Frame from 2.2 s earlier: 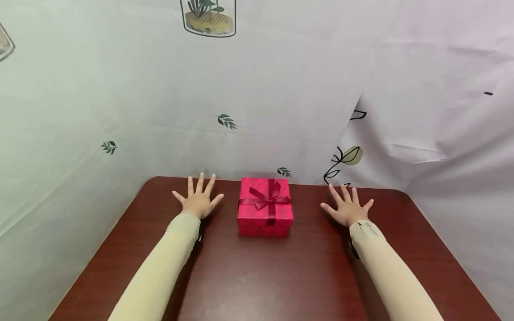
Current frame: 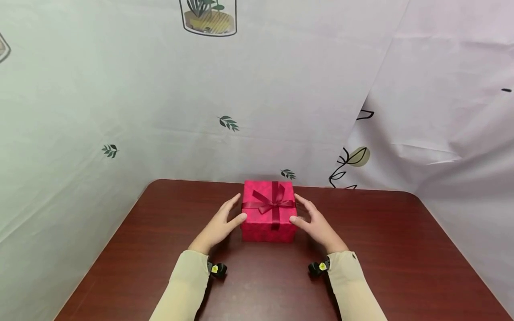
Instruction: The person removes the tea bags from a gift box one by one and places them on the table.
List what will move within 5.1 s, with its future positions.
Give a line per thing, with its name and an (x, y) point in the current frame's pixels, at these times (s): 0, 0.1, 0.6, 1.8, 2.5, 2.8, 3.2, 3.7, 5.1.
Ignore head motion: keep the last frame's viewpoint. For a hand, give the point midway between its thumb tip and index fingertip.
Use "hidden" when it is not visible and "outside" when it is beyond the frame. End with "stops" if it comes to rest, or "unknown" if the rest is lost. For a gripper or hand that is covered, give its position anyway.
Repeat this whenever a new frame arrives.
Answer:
red gift box lid with bow: (269, 203) (269, 203) (270, 203) (270, 200) (270, 198) (270, 197) (269, 194) (261, 193) (213, 192)
left hand: (239, 206) (240, 210) (242, 213) (241, 209) (242, 207) (242, 204) (237, 197) (228, 194) (178, 187)
right hand: (289, 208) (289, 210) (292, 212) (292, 209) (293, 207) (294, 207) (294, 205) (288, 202) (233, 210)

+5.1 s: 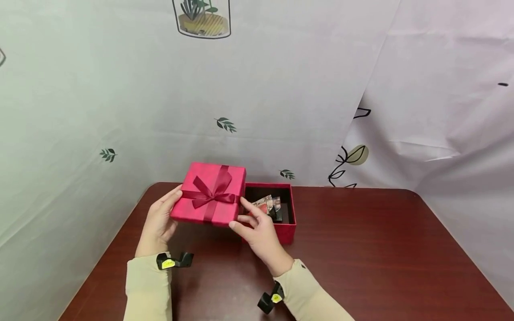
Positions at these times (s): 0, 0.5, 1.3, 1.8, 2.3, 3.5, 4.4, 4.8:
red gift box lid with bow: (210, 193) (196, 198) (200, 210) (201, 211) (202, 210) (202, 209) (197, 209) (197, 209)
left hand: (176, 189) (161, 195) (167, 208) (170, 210) (170, 210) (169, 208) (200, 192) (234, 197)
right hand: (231, 211) (212, 215) (216, 222) (218, 222) (217, 220) (213, 218) (241, 197) (269, 190)

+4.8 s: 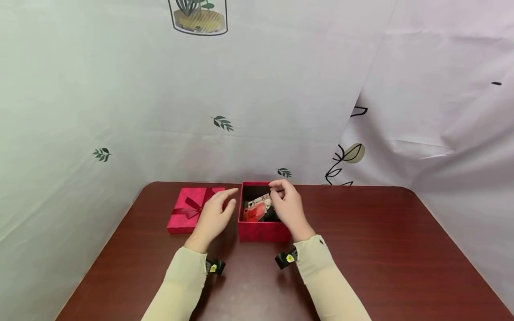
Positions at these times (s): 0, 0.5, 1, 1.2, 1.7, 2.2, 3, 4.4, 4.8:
red tea bag packet: (255, 214) (255, 214) (255, 214) (255, 214) (256, 213) (256, 213) (259, 206) (291, 193) (308, 192)
left hand: (232, 196) (243, 196) (244, 200) stops
right hand: (267, 189) (267, 194) (262, 201) (261, 204) (262, 212) (261, 212) (261, 202) (302, 187) (318, 187)

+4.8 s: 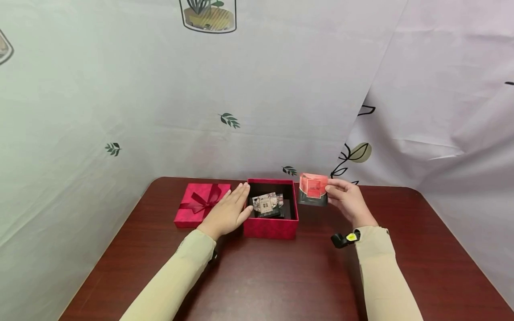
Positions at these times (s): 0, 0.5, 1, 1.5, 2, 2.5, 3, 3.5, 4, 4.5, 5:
red tea bag packet: (313, 190) (315, 200) (309, 207) (308, 208) (306, 209) stops
beige floral tea bag packet: (266, 205) (266, 205) (266, 205) (266, 205) (266, 205) (266, 205) (266, 205) (266, 205) (266, 205) (266, 205) (255, 206)
right hand: (323, 185) (324, 196) (319, 202) (317, 204) (319, 204) (317, 199) (305, 188) (283, 186) (271, 186) (267, 199) (268, 203)

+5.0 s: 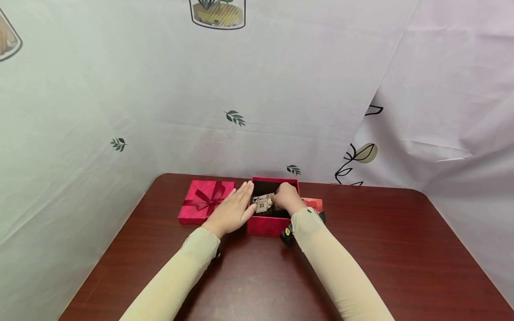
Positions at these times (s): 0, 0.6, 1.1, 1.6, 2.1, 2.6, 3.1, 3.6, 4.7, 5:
beige floral tea bag packet: (264, 204) (263, 205) (263, 203) (266, 199) (275, 197) (283, 193) (300, 187) (318, 191) (342, 206) (340, 208)
right hand: (272, 202) (271, 203) (269, 202) (271, 197) (281, 192) (292, 189) (310, 184) (329, 187) (353, 203) (351, 206)

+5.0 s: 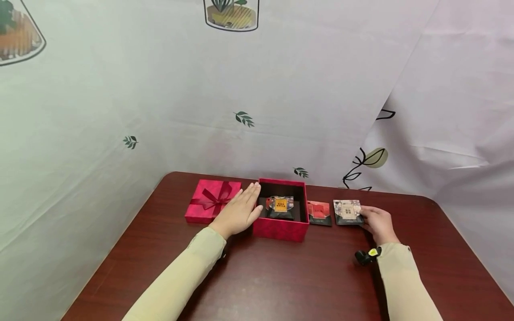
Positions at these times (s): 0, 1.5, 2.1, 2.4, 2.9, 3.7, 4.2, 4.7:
dark tea bag packet with orange label: (280, 207) (280, 207) (280, 207) (280, 207) (280, 207) (275, 208) (271, 209) (269, 206)
right hand: (360, 210) (344, 204) (317, 199) (299, 195) (285, 193) (279, 204) (279, 204) (273, 202)

